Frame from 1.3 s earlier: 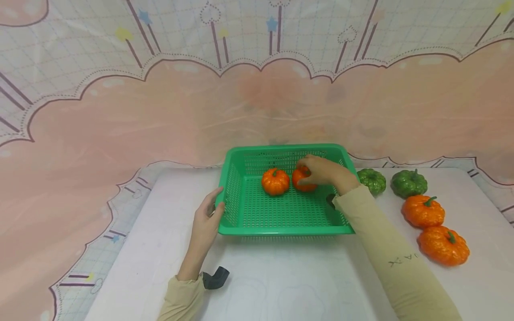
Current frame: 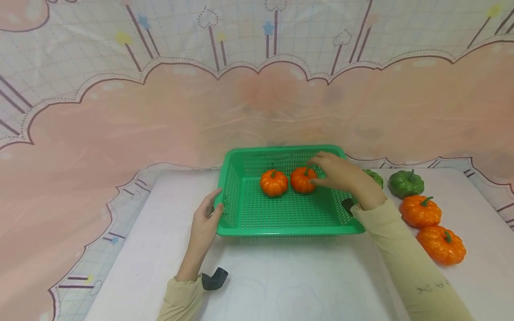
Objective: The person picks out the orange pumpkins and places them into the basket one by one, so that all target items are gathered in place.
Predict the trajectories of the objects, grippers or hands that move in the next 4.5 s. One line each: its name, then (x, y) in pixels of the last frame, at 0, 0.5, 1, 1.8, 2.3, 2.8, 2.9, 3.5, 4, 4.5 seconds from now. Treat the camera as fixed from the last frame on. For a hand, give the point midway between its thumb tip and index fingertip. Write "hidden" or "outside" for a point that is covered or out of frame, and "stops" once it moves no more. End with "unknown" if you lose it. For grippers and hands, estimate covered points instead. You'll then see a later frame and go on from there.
right hand: (303, 175) (311, 177) (320, 176) (333, 181) (340, 184) (348, 186) (350, 185) (364, 187) (373, 191) (382, 193)

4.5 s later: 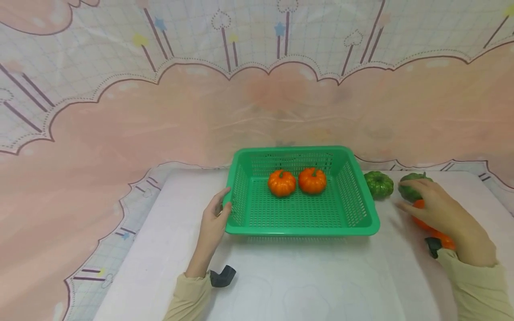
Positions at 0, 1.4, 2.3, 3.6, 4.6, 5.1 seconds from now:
medium orange pumpkin: (424, 216) (429, 215) (428, 212) (421, 202) (404, 189) (393, 186)
right hand: (392, 195) (417, 210) (418, 210) (408, 201) (389, 187) (379, 185)

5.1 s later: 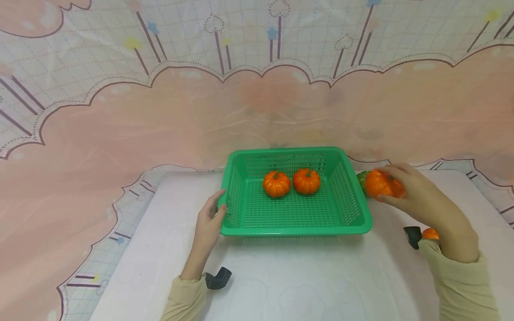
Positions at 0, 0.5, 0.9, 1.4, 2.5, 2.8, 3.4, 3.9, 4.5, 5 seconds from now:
medium orange pumpkin: (384, 185) (373, 182) (363, 181) (350, 182) (325, 185) (317, 187) (309, 190) (302, 194) (295, 198) (291, 201)
right hand: (371, 184) (357, 182) (349, 180) (336, 183) (311, 185) (304, 189) (297, 191) (290, 194) (283, 197) (278, 200)

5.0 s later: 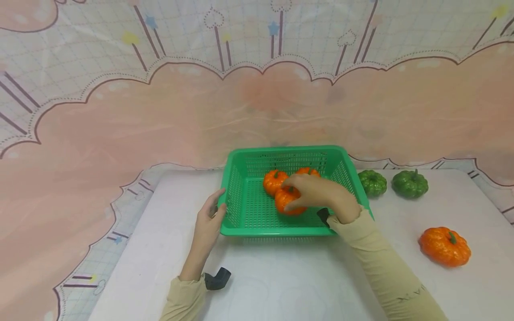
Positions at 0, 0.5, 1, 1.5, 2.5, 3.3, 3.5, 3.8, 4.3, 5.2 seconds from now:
medium orange pumpkin: (292, 201) (289, 202) (288, 204) (288, 206) (287, 215) stops
right hand: (278, 199) (275, 200) (274, 201) (274, 203) (273, 206) (274, 203) (276, 202) (279, 201) (289, 200) (312, 203)

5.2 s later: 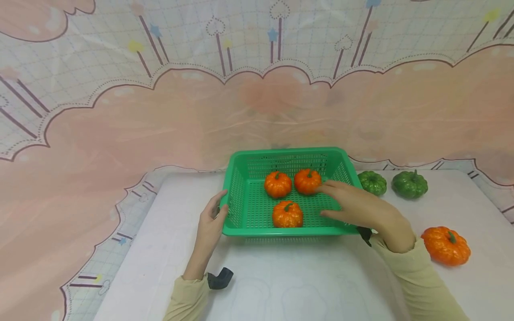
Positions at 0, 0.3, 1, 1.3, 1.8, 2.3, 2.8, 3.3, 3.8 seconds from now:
right hand: (312, 203) (318, 204) (334, 206) (339, 208) (347, 208) (357, 208) (365, 209) (373, 211) (382, 215)

